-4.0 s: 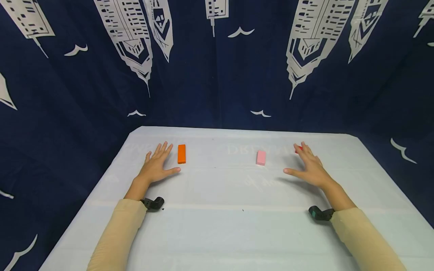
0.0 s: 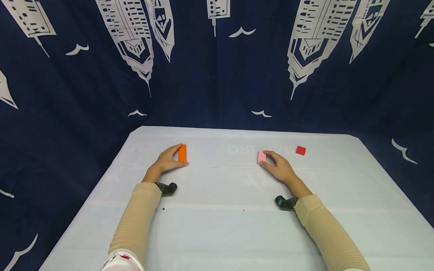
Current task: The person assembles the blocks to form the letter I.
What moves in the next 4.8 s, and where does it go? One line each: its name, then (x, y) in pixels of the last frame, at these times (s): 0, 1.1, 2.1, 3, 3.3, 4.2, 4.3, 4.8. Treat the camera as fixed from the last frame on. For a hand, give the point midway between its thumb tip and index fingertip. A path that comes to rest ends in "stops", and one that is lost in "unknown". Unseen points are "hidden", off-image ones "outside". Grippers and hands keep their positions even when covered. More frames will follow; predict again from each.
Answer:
long orange block: (182, 154) (184, 154) hidden (198, 158) (201, 160) (211, 162) (212, 163) (216, 164)

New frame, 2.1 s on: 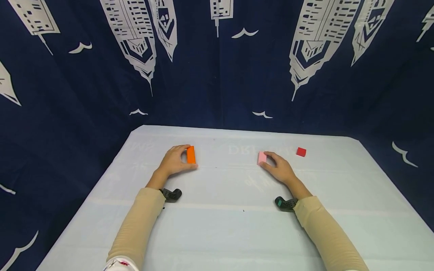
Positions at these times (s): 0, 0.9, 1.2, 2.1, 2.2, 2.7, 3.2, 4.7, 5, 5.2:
long orange block: hidden (199, 158) (202, 160) (212, 162) (213, 163) (217, 164) (221, 166) (232, 173) stops

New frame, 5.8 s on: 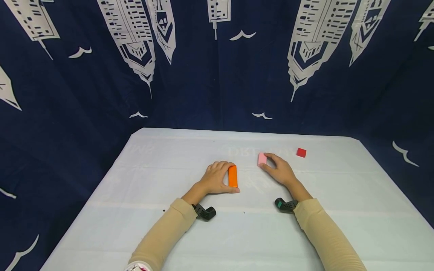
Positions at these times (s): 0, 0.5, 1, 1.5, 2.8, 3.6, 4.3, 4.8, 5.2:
pink block: (262, 160) (263, 160) (264, 161) (264, 160) (262, 157) (255, 159) (248, 166) (243, 170) (240, 176)

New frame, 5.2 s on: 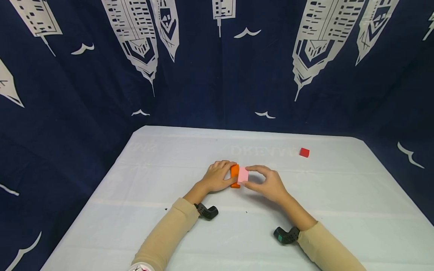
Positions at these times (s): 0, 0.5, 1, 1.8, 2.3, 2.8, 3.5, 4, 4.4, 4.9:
pink block: (243, 175) (240, 183) (238, 196) (235, 199) (236, 197) stops
left hand: (242, 171) (241, 170) (242, 171) (241, 171) (242, 170) (242, 171) (242, 171) (242, 169) (240, 176) (241, 183)
right hand: (249, 176) (246, 185) (243, 197) (240, 200) (241, 199) stops

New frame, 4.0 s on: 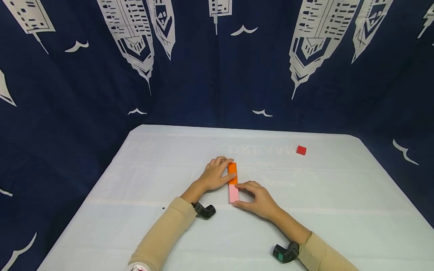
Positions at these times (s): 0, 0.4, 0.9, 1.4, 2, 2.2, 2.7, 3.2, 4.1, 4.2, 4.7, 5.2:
left hand: (240, 167) (238, 174) (238, 182) stops
right hand: (239, 195) (239, 196) (239, 195) (239, 195) (239, 195) (239, 195) (247, 178) (255, 167) (273, 156) (275, 155) (287, 149) (293, 145)

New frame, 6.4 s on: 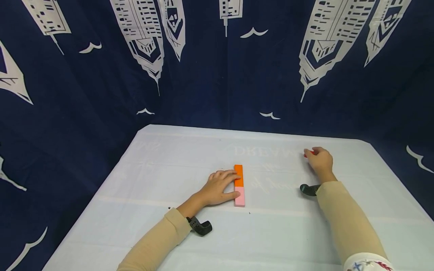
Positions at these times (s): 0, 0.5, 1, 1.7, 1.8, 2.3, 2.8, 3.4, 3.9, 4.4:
small red block: (311, 153) (309, 153) (307, 153) (299, 151) (297, 150) (290, 147) (281, 145) (274, 145) (267, 147) (259, 151)
right hand: (316, 149) (315, 154) (313, 154) (304, 151) (303, 150) (297, 146) (287, 144) (280, 145) (273, 147) (265, 150)

